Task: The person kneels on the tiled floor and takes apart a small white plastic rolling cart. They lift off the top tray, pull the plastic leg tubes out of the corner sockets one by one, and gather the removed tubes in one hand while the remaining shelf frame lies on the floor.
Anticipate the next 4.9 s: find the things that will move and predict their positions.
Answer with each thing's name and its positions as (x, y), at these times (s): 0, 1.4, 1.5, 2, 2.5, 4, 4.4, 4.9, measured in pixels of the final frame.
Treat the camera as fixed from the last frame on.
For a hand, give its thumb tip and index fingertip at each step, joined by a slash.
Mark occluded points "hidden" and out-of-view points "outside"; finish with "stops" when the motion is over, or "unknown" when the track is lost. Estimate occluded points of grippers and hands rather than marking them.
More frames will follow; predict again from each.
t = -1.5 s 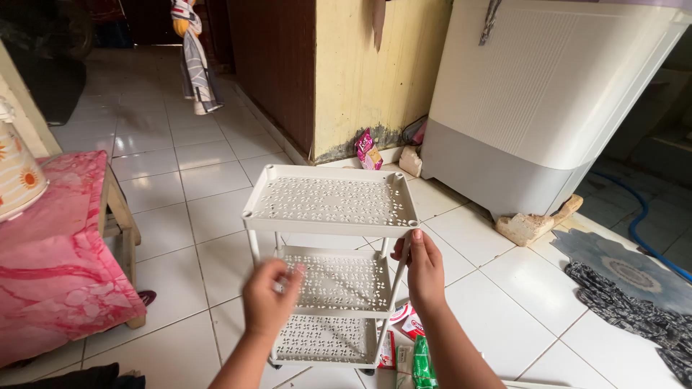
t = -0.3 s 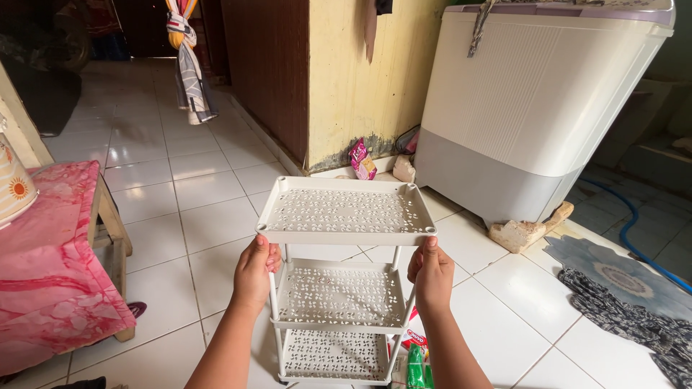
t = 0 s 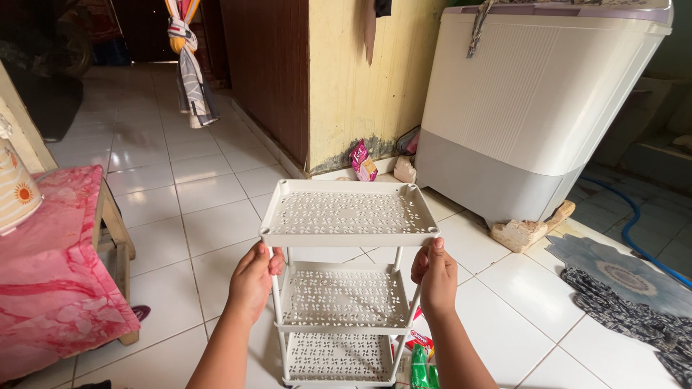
white perforated plastic tray: (349, 214) (355, 215) (356, 215) (359, 213) (357, 214) (352, 234) stops
white plastic rolling cart frame: (344, 303) (341, 304) (341, 304) (341, 301) (342, 302) (343, 325) (346, 324) (335, 326)
left hand: (263, 243)/(278, 253) (270, 255)/(286, 255) (275, 253)/(287, 250) (280, 246)/(294, 250) (278, 244)/(287, 262) (238, 281)/(244, 273) (276, 248)/(289, 238) (295, 307)/(272, 276)
right hand: (442, 239)/(429, 267) (450, 239)/(433, 267) (451, 239)/(433, 268) (453, 240)/(436, 268) (451, 240)/(435, 267) (288, 289)/(280, 311) (295, 279)/(286, 314) (418, 285)/(440, 283)

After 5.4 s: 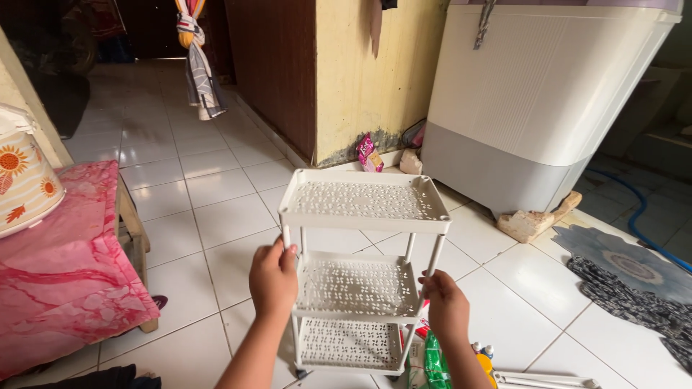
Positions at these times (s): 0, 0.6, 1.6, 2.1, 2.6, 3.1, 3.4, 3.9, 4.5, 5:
white perforated plastic tray: (364, 200) (349, 197) (355, 198) (355, 198) (351, 198) (326, 203) (322, 206) (339, 210) (344, 212) (347, 211)
white plastic rolling cart frame: (357, 292) (326, 276) (345, 287) (346, 287) (337, 290) (326, 288) (324, 291) (336, 295) (339, 299) (341, 302)
white plastic leg tube: hidden hidden hidden hidden (405, 218) (397, 241) (396, 250) (411, 271) (415, 282) (421, 281)
white plastic leg tube: hidden hidden hidden hidden hidden (350, 240) (356, 240) (382, 250) (390, 255) (394, 254)
left hand: (293, 249)/(288, 237) (365, 266)/(349, 246) (316, 250)/(323, 243) (314, 247)/(322, 237) (303, 245)/(277, 218) (302, 282)/(282, 261) (282, 307)/(272, 287) (281, 301)/(274, 284) (258, 241)/(276, 236) (269, 225)/(287, 236)
right hand: (428, 281)/(425, 276) (364, 301)/(364, 289) (408, 243)/(392, 260) (411, 240)/(396, 262) (358, 249)/(348, 262) (307, 277)/(315, 263) (396, 241)/(427, 227) (425, 233)/(407, 244) (432, 241)/(416, 255) (435, 236)/(422, 258)

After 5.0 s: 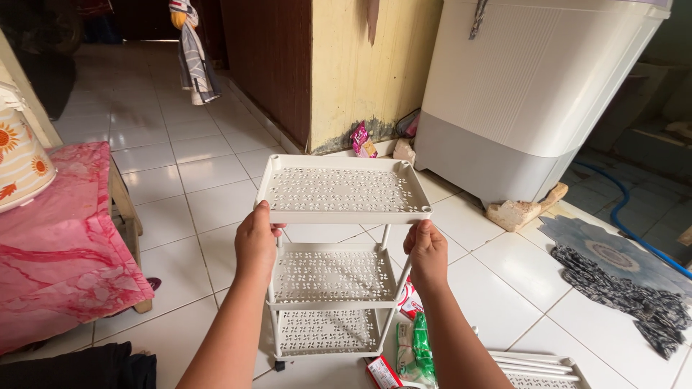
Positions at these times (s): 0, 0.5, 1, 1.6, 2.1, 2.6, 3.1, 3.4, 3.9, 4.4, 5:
white perforated plastic tray: (343, 189) (348, 176) (397, 152) (570, 226) (556, 343) (551, 380) (545, 388) stops
white plastic leg tube: (386, 236) (396, 217) stops
left hand: (264, 203)/(282, 216) (266, 197)/(280, 205) (318, 186)/(321, 192) (486, 262)/(479, 269) (435, 281)/(434, 278) (395, 277)/(401, 276) (397, 280)/(404, 280) (398, 282)/(405, 282) (373, 282)/(373, 277) (339, 319)/(337, 292) (322, 303)/(330, 297)
right hand: (426, 219)/(413, 239) (446, 193)/(423, 211) (506, 187)/(480, 183) (562, 257)/(558, 256) (570, 363)/(559, 368) outside outside outside (514, 281)/(507, 277) (402, 262)/(394, 268) (394, 258)/(396, 285)

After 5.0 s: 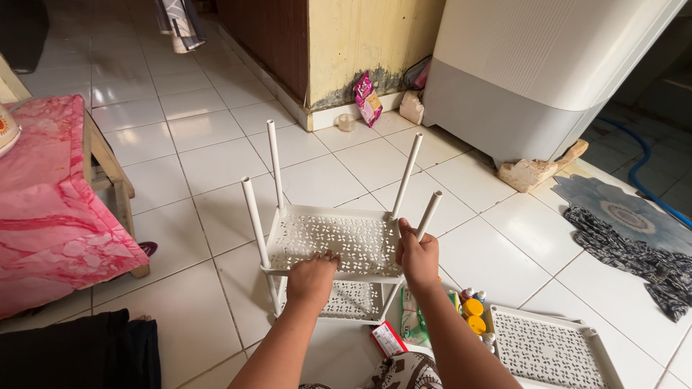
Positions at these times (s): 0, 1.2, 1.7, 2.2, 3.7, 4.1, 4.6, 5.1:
right hand: (403, 221)/(405, 250) (401, 228)/(402, 253) (409, 241)/(404, 247) (426, 234)/(407, 257) (443, 211)/(430, 246) (419, 227)/(413, 225) (407, 208)/(410, 228) (416, 215)/(412, 233)

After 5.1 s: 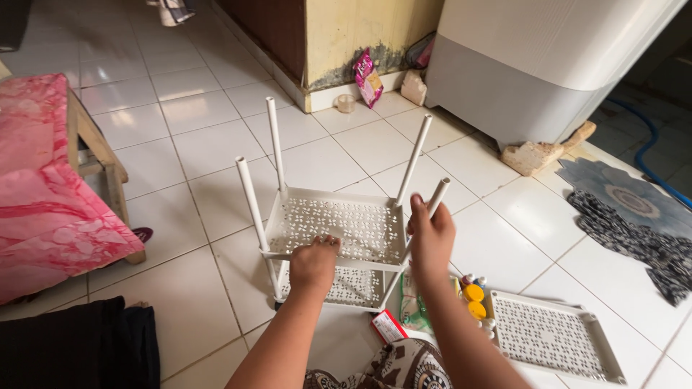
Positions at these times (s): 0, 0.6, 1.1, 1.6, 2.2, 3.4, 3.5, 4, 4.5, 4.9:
white plastic rolling cart frame: (337, 233) (335, 236) (328, 232) (327, 230) (325, 230) (316, 227) (315, 226) (317, 230) (324, 228) (324, 230)
white plastic leg tube: (428, 216) (425, 219) (413, 212) (406, 216) (411, 221) (382, 247) (376, 243) (396, 227) (448, 202) (424, 212)
white plastic leg tube: (414, 159) (414, 159) (414, 159) (414, 159) (414, 159) (414, 159) (414, 159) (414, 159) (414, 159) (410, 188)
left hand: (324, 250)/(331, 238) (324, 253)/(331, 243) (328, 248)/(322, 244) (342, 266)/(334, 239) (353, 250)/(358, 244) (332, 256)/(350, 256) (332, 257)/(348, 257) (341, 257)/(347, 254) (327, 277)/(349, 258) (382, 294)/(370, 271)
right hand: (419, 200)/(414, 219) (404, 214)/(402, 242) (390, 234)/(403, 243) (397, 235)/(393, 238) (391, 226)/(389, 242) (362, 234)/(356, 252) (354, 235)/(354, 258) (373, 238)/(382, 243) (431, 183)/(421, 193) (414, 200)/(408, 188)

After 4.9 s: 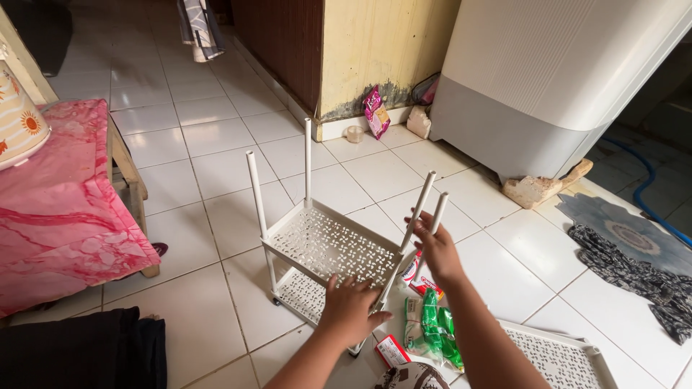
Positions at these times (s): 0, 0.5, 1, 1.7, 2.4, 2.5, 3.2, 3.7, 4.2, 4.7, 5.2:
white plastic leg tube: (429, 237) (399, 259) (407, 293) (332, 237) (339, 263) (340, 262) (342, 256) stops
white plastic leg tube: (417, 212) (390, 241) (383, 248) (385, 247) (378, 259) (378, 256) (380, 253) (377, 253) (377, 253) (379, 247) (382, 249)
left hand: (388, 315)/(377, 292) (318, 299)/(328, 288) (372, 324)/(367, 296) (329, 275)/(336, 247) (338, 275)/(332, 278) (340, 275)/(331, 278) (346, 272)/(334, 281) (345, 277)/(329, 276) (344, 275)/(330, 277) (342, 276)/(333, 289) (340, 278)/(337, 273)
right hand: (420, 225)/(414, 214) (382, 250)/(373, 256) (396, 280)/(396, 254) (391, 265)/(384, 250) (361, 263)/(358, 286) (361, 263)/(360, 287) (365, 256)/(367, 260) (350, 252)/(365, 272) (371, 273)/(371, 263) (391, 251)/(376, 276) (372, 236)/(382, 268)

